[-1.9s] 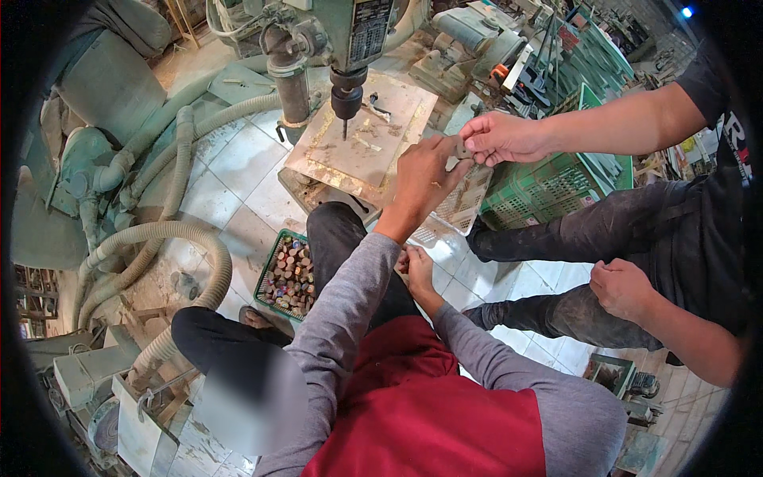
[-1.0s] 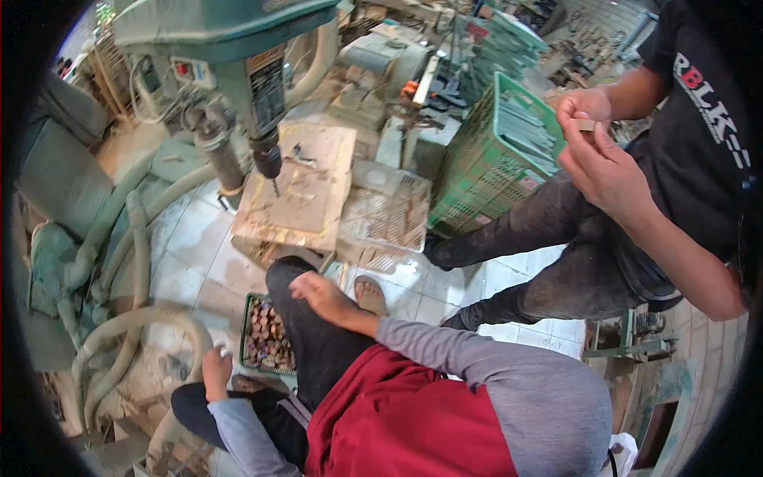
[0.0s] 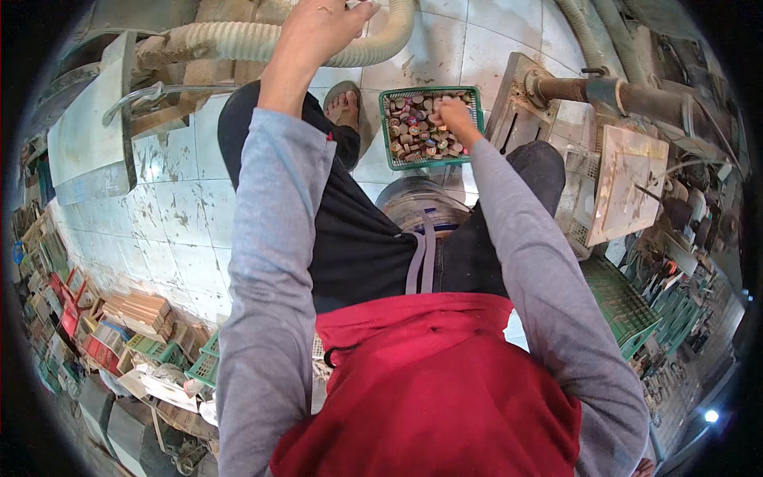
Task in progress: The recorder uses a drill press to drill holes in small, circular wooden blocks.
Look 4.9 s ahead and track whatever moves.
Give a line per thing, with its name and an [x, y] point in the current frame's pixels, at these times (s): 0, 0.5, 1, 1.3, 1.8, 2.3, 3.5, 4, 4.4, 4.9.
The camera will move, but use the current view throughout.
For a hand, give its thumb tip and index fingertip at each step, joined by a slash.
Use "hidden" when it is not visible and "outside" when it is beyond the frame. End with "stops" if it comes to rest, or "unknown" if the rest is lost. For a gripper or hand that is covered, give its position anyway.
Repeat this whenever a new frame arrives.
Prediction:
small round wooden block: hidden hidden hidden [433, 132] [428, 77] [565, 177] [607, 157] [615, 165] stops
left hand: [373, 7]/[365, 8] [372, 38]/[359, 22] [377, 43]/[364, 28] [377, 40]/[367, 22] [414, 23]/[410, 5] [561, 182]/[580, 162] [603, 174]/[612, 158] [610, 175]/[616, 159] [612, 176]/[618, 162] [614, 178]/[620, 164]
right hand: [435, 106]/[431, 109] [425, 132]/[432, 130] [420, 133]/[426, 132] [428, 135]/[433, 133] [435, 83]/[439, 80] [574, 181]/[571, 174] unknown

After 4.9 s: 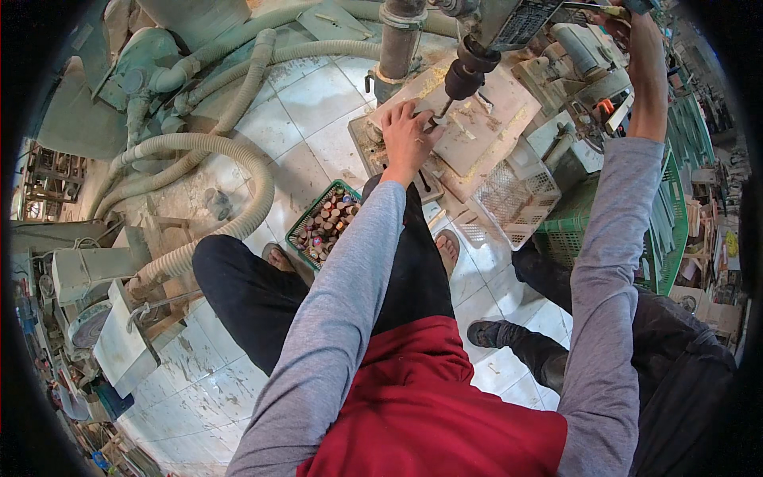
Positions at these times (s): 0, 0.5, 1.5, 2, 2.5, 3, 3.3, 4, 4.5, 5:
small round wooden block: [436, 120] [436, 120] [435, 121] [437, 120] [433, 121] [415, 132] hidden hidden hidden hidden
drill press feed handle: [603, 11] [608, 17] [610, 27] [613, 51] [609, 34] hidden hidden hidden hidden hidden
left hand: [441, 130]/[432, 115] [443, 129]/[431, 116] [441, 129]/[431, 114] [439, 129]/[433, 116] [438, 130]/[431, 114] [420, 145]/[414, 123] [504, 211]/[507, 187] [291, 195]/[296, 194] [335, 200]/[341, 205] [328, 212]/[332, 216]
right hand: outside [647, 6]/[629, 12] [633, 26]/[617, 22] [633, 54]/[613, 46] [636, 33]/[620, 25] [585, 124]/[573, 116] [518, 233]/[510, 231] [467, 247]/[456, 255] [451, 251]/[450, 246] [389, 279]/[394, 263]

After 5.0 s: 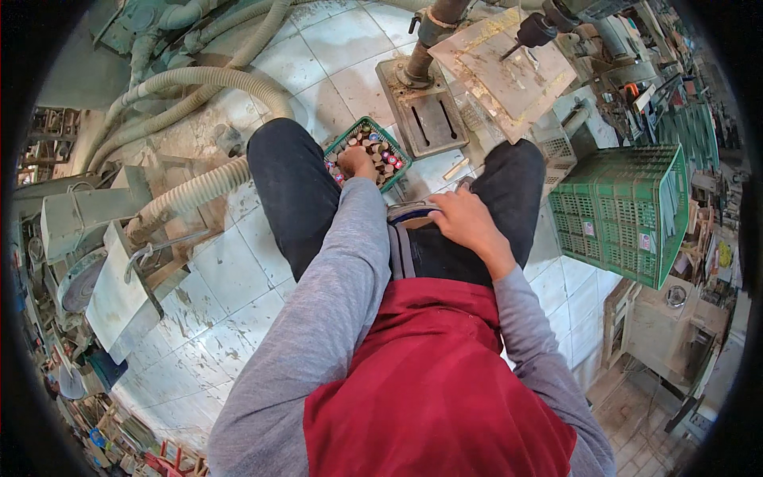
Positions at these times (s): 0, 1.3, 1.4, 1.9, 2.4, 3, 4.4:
dark blue bucket with brown lid: [411, 216] [404, 208] [400, 210] [405, 198] [402, 210] hidden [421, 215]
left hand: [352, 150]/[354, 154] [289, 124]/[295, 120] [265, 116]/[268, 111] [253, 66]/[262, 59] [336, 58]/[331, 61] [317, 60]/[308, 51] [313, 55]/[305, 49]
right hand: [432, 213]/[435, 198] [407, 216]/[426, 199] [407, 215]/[423, 198] [405, 212]/[416, 192] [422, 216]/[429, 199] [410, 212]/[417, 193] [397, 151]/[397, 150]

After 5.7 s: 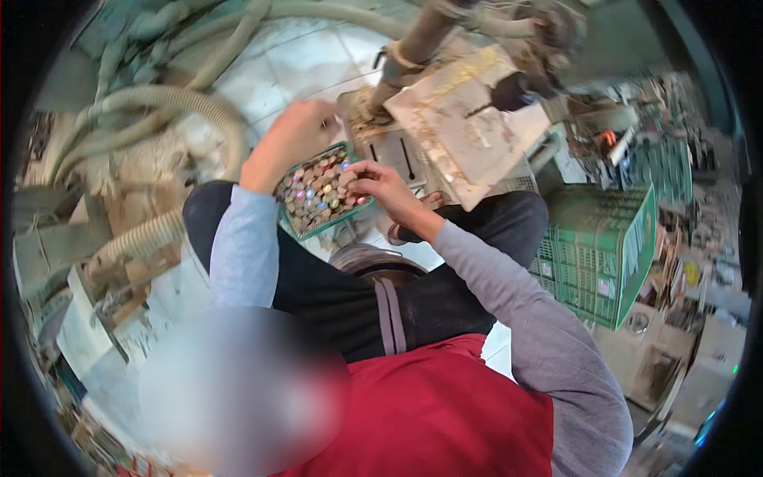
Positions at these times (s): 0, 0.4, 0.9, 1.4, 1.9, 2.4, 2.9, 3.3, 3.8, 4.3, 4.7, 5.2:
small round wooden block: [347, 180] [434, 185] [405, 140] [443, 124] [448, 120] [449, 118] [448, 120] [448, 121] [449, 120] [448, 119] [540, 179] hidden
drill press feed handle: hidden hidden hidden hidden [664, 84] [661, 84] [657, 85] [654, 102] [640, 118] [631, 129] hidden hidden
left hand: [332, 126]/[335, 113] [425, 195]/[432, 176] [415, 152]/[417, 132] [447, 137]/[441, 110] [452, 130]/[444, 111] [455, 130]/[446, 112] [455, 129]/[446, 111] [455, 129]/[447, 109] [453, 128]/[446, 109] [454, 132]/[445, 111] [541, 192]/[538, 170] [430, 167]/[412, 171]
right hand: [351, 188]/[345, 177] [443, 189]/[437, 176] [443, 182]/[431, 183] [545, 165]/[533, 161] unknown

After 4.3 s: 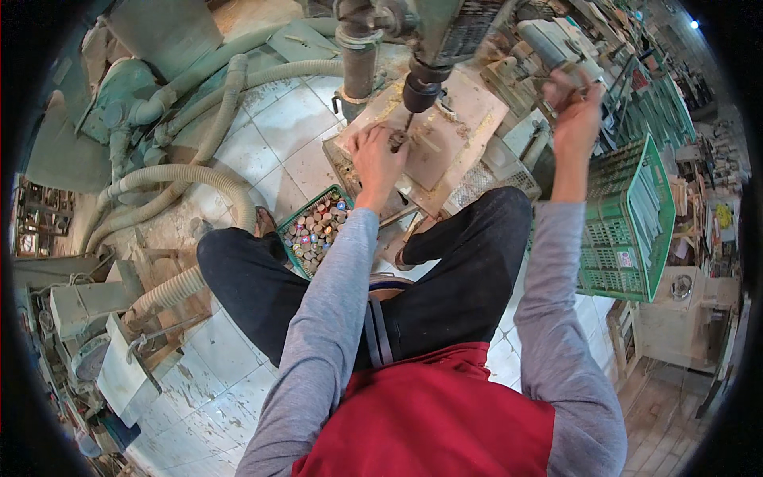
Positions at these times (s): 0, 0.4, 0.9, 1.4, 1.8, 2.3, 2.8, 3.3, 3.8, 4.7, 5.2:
small round wooden block: [398, 138] [501, 165] hidden hidden hidden hidden hidden hidden hidden hidden hidden
left hand: [407, 148]/[394, 132] [506, 177]/[495, 157] [379, 186]/[369, 194] [268, 185]/[262, 179] [268, 191]/[267, 186] [249, 181]/[246, 177] [266, 201]/[266, 199] [241, 320]/[249, 306] [363, 444]/[370, 440] outside outside
right hand: [598, 87]/[576, 71] [554, 185]/[550, 179] [549, 170]/[542, 165] [470, 148]/[470, 143] [460, 141]/[459, 138] [520, 160]/[520, 155] [480, 222]/[503, 192] [492, 257]/[497, 228] [490, 329]/[489, 301] [194, 459]/[201, 455] [121, 449]/[125, 453]

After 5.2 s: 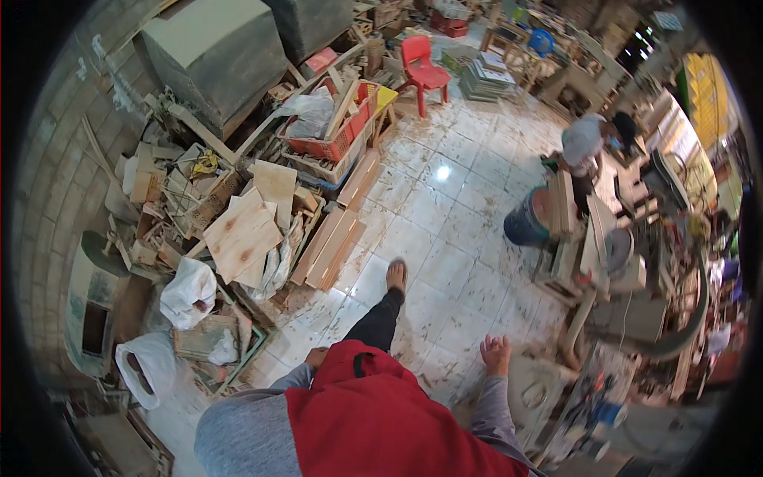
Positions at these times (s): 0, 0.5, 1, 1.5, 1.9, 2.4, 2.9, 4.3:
wooden stool with yellow top: [383, 99] [383, 99] [383, 99] [368, 100] [389, 101] [445, 104] hidden [237, 454]
left hand: [335, 352]/[334, 353] [362, 265]/[361, 268] [430, 245]/[435, 252] [458, 174]/[463, 180] [478, 173]/[482, 178] [529, 203]/[530, 204] [509, 261]/[507, 265] outside
right hand: [502, 340]/[495, 341] [475, 186]/[471, 191] [392, 115]/[394, 125] [386, 112]/[388, 117] [401, 106]/[406, 109] [411, 126]/[411, 129] [415, 165]/[413, 167] [202, 437]/[210, 426]

